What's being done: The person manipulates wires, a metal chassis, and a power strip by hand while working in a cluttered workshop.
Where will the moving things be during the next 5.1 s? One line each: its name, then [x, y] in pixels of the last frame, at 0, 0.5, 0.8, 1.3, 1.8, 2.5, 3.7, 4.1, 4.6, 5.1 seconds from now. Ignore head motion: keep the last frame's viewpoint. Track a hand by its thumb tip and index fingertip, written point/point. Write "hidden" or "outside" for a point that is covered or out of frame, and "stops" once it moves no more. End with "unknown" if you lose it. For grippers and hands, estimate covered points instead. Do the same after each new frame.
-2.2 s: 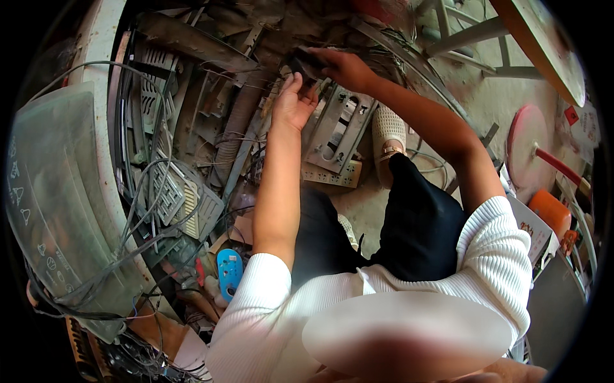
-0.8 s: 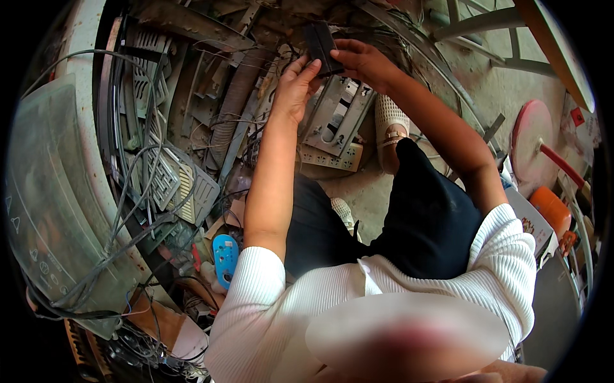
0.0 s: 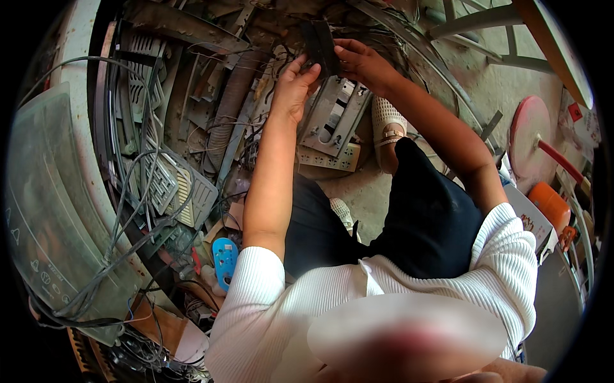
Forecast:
small black metal block: [321, 47] [323, 46] [324, 46] [325, 46] [327, 46] [342, 53] [363, 73] [371, 82] [385, 80] [407, 84]
left hand: [319, 64]/[311, 53] [322, 64]/[313, 50] [324, 64]/[314, 51] [323, 64]/[313, 51] [327, 66]/[316, 51] [314, 64]/[298, 45] [502, 197]/[508, 150] [468, 221]/[475, 174] [447, 141]/[452, 115] [318, 122]/[309, 108]
right hand: [337, 48]/[330, 43] [340, 48]/[333, 43] [342, 48]/[334, 43] [342, 48]/[334, 43] [338, 57]/[337, 46] [346, 61]/[348, 50] [366, 80]/[364, 74] [381, 88]/[376, 83] [397, 88]/[383, 85] [413, 87]/[405, 83]

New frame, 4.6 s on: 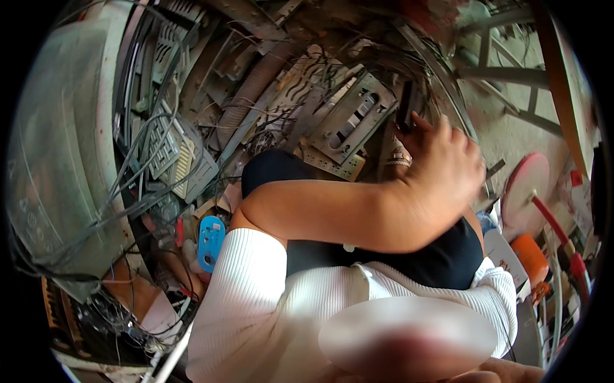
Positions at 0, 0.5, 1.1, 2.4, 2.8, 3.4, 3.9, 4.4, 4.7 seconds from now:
small black metal block: [407, 105] [425, 114] [430, 114] [429, 117] [431, 123] stops
left hand: [453, 178]/[463, 157] [335, 128]/[330, 112] [351, 131]/[343, 116] [353, 137]/[346, 120] stops
right hand: [416, 116]/[404, 110] [431, 119]/[424, 113] [435, 119]/[426, 114] [434, 123]/[426, 122] [433, 125]/[428, 125] [432, 126]/[425, 126] [433, 128]/[426, 128] [430, 129]/[425, 129] [428, 129]/[422, 128]

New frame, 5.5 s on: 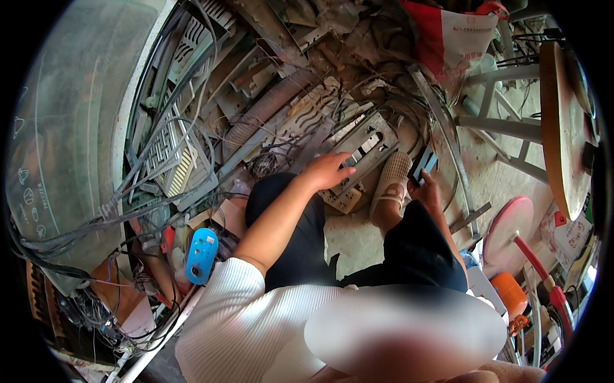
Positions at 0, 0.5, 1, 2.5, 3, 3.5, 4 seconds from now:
left hand: [351, 170]/[347, 155] [352, 171]/[346, 155] [355, 159]/[352, 143] [286, 110]/[274, 90] [293, 115]/[283, 96] [297, 119]/[287, 104] [298, 119]/[288, 100]

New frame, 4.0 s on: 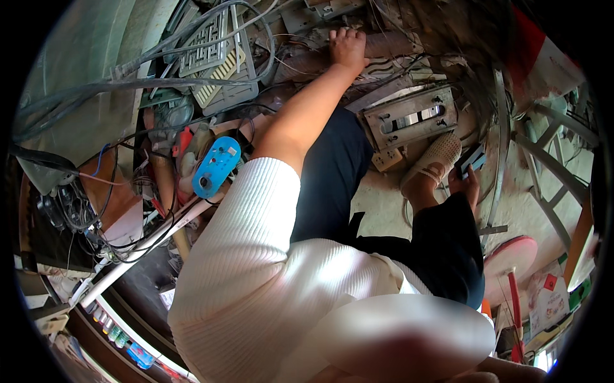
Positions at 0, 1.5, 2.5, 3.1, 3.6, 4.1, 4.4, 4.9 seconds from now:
small black metal block: [470, 161] [475, 209] [459, 225] [460, 225] [468, 242] [457, 263] hidden hidden
long silver square metal tube: [504, 142] [504, 142] [504, 142] [504, 142] [496, 157] [477, 115] [418, 91] [345, 50]
short dark flat metal bar: [491, 230] [491, 230] [478, 236] [482, 236] [485, 247] [489, 278] [484, 273] [479, 249]
left hand: [366, 59]/[362, 37] [435, 89]/[439, 71] [417, 85]/[419, 73] [491, 144]/[506, 143] [495, 142]/[499, 144] [476, 127]/[491, 127] [391, 85]/[408, 70] [287, 78]/[285, 56]
right hand: [469, 166]/[465, 161] [466, 212]/[474, 219] [456, 223]/[461, 238] [458, 223]/[463, 235] [464, 235]/[468, 250] [471, 265]/[472, 281] [467, 254]/[465, 267] [461, 237]/[467, 250]

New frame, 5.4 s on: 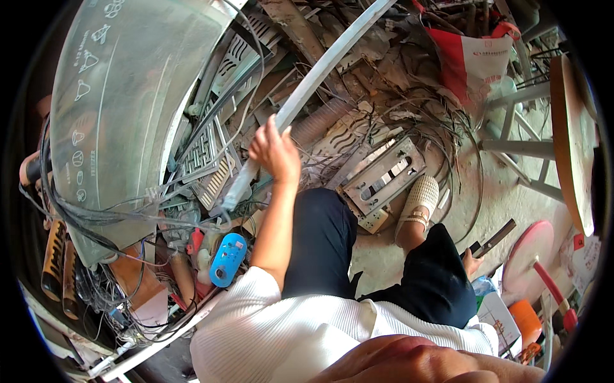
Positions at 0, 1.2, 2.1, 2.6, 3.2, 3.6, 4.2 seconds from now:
small black metal block: hidden [449, 249] [461, 285] outside outside hidden hidden
long silver square metal tube: [307, 88] [334, 103] stops
short dark flat metal bar: [486, 246] [464, 244] [474, 285] outside hidden hidden hidden
left hand: [286, 130]/[271, 118] [337, 171]/[324, 146] [365, 280]/[375, 260] [262, 328]/[266, 300] [249, 287]/[244, 276] unknown
right hand: [469, 249]/[479, 252] [449, 248]/[456, 250] [462, 280]/[466, 283] outside outside unknown

